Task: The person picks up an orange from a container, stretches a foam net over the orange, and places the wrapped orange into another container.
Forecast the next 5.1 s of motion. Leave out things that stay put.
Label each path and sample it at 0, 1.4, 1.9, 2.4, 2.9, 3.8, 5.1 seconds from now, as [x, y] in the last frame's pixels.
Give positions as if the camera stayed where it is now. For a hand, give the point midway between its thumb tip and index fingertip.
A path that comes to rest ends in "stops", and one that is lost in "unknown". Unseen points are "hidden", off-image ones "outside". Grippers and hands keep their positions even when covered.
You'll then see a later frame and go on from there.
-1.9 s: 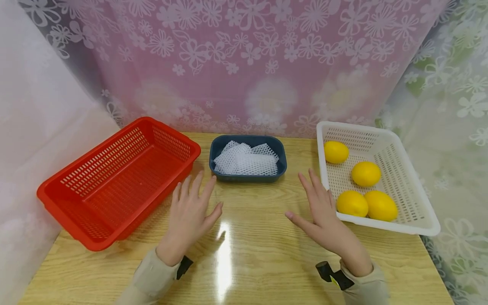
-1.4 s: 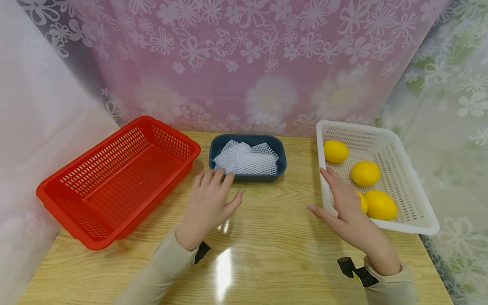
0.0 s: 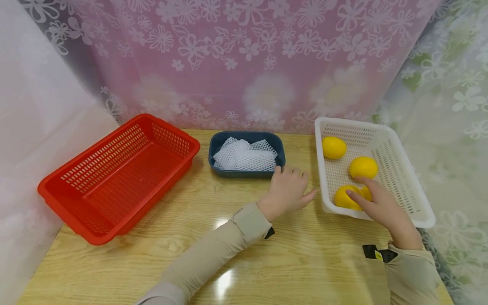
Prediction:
orange: [348, 197] [347, 197] [343, 195] [346, 187] [340, 177] [284, 187] [252, 207]
left hand: [315, 185] [334, 193] [328, 190] [324, 187] [318, 181] [289, 184] [260, 205]
right hand: [355, 185] [343, 192] [339, 192] [342, 184] [338, 174] [287, 186] [256, 206]

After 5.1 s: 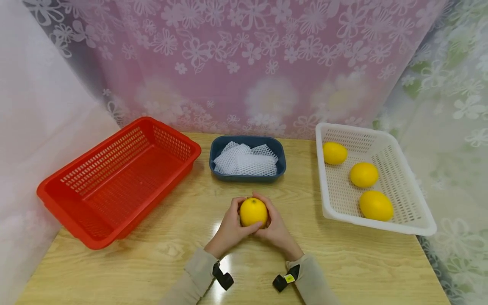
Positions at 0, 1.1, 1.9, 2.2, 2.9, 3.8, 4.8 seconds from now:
white foam net sleeve: [256, 165] [256, 165] [256, 165] [256, 165] [254, 164] [263, 151] [259, 181]
left hand: [260, 210] [255, 210] [259, 212] [260, 211] [260, 211] [263, 213] [243, 180]
right hand: [257, 211] [266, 208] [267, 160] [264, 155] [268, 160] [279, 159] [271, 182]

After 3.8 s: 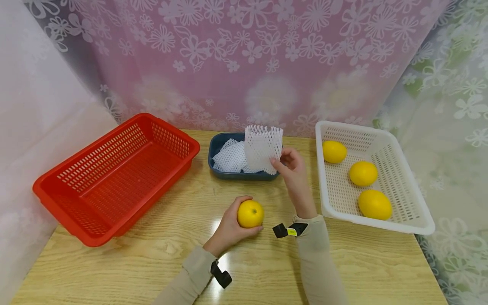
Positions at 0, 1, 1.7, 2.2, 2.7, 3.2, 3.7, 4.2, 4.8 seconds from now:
white foam net sleeve: [263, 150] [258, 180] [257, 196] [252, 221] [260, 211] [263, 214] [258, 213] [254, 210] [252, 215]
left hand: [262, 212] [242, 179] [240, 182] [244, 190] [246, 192] [249, 192] [253, 199] [241, 193] [240, 198]
right hand: [278, 158] [271, 181] [266, 201] [263, 196] [274, 196] [274, 203] [278, 194] [275, 194] [270, 197]

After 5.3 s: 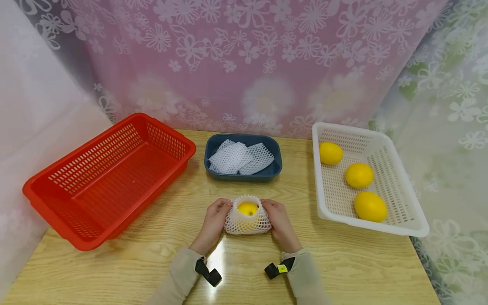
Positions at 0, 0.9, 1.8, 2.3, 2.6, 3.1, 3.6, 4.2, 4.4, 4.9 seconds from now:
orange: [247, 216] [247, 215] [241, 212] [242, 211] [243, 208] [242, 208] [241, 206] [231, 205] [233, 206] [237, 210]
white foam net sleeve: [247, 217] [245, 217] [240, 215] [241, 214] [241, 211] [241, 210] [240, 208] [230, 206] [232, 208] [236, 211]
left hand: [238, 204] [237, 202] [233, 199] [232, 195] [235, 194] [251, 208] [249, 208] [231, 194] [234, 195] [239, 198]
right hand: [264, 202] [263, 202] [253, 199] [254, 198] [254, 199] [256, 199] [255, 199] [259, 197] [257, 195] [249, 199]

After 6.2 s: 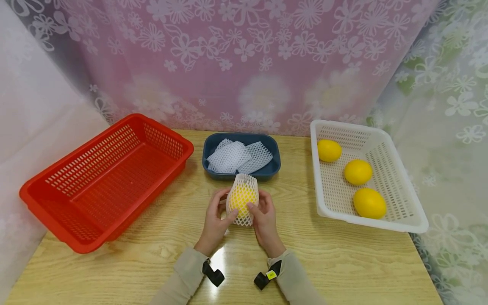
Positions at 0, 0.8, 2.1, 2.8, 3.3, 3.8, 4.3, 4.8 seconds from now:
orange: [242, 200] [233, 199] [119, 185] [126, 148] [139, 153] [140, 154] [140, 155] [140, 161]
white foam net sleeve: [242, 200] [233, 199] [123, 181] [130, 147] [141, 152] [142, 153] [142, 155] [141, 161]
left hand: [240, 198] [231, 194] [140, 175] [134, 145] [145, 149] [146, 152] [145, 151] [141, 144]
right hand: [256, 196] [255, 195] [196, 175] [179, 170] [179, 171] [179, 171] [180, 171] [198, 168]

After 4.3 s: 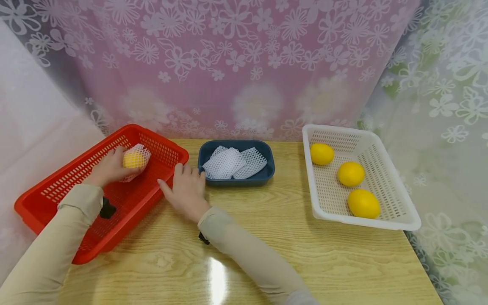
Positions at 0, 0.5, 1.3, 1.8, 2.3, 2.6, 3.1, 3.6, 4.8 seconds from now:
orange: [364, 204] [364, 204] [364, 204] [364, 204] [364, 204] [364, 204] [361, 204] [359, 203] [361, 189]
left hand: [141, 160] [136, 153] [192, 143] [251, 156] [283, 167] [303, 179] [317, 193] [315, 193] [318, 206]
right hand: [175, 178] [193, 174] [258, 166] [323, 163] [365, 178] [370, 186] [364, 194] [359, 197] [361, 180]

